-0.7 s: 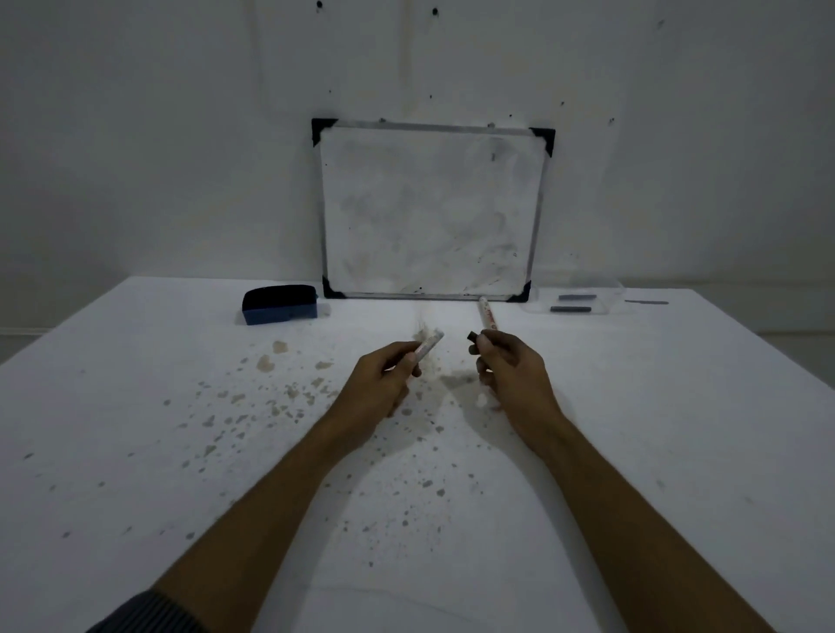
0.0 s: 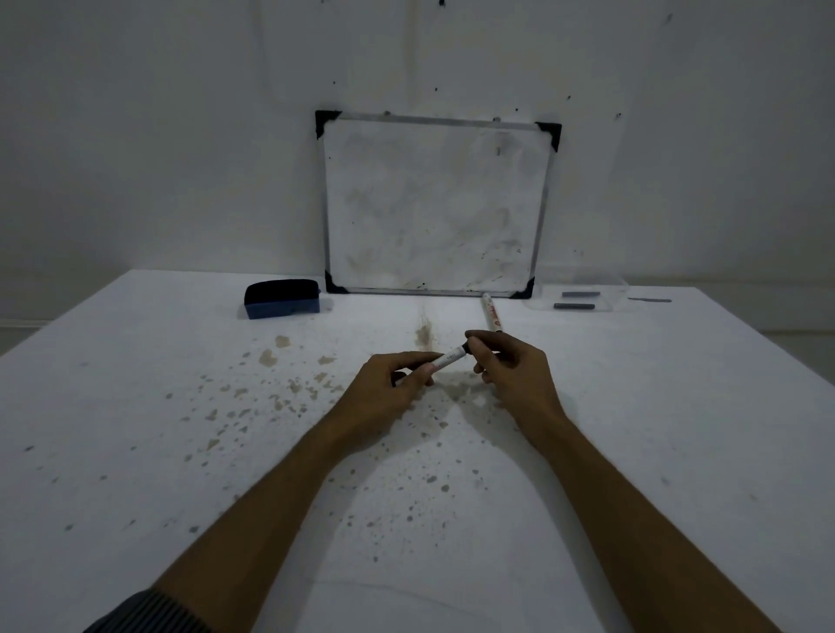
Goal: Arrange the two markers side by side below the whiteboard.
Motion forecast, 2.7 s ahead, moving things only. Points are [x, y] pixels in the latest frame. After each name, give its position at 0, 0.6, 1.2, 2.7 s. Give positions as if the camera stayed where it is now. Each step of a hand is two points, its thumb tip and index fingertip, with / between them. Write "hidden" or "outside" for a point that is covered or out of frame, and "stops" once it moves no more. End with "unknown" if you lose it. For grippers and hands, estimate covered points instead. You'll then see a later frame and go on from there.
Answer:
white marker with black cap: [433, 365] [425, 366] [408, 357] [507, 318]
small black marker end plug: [467, 347] [456, 350] [437, 311] hidden
left hand: [431, 362]/[444, 350] [416, 353]/[439, 369] [416, 345]/[426, 345] [477, 345]/[463, 322]
right hand: [476, 340]/[470, 332] [461, 348]/[454, 338] [465, 331]/[470, 310] [508, 315]/[520, 331]

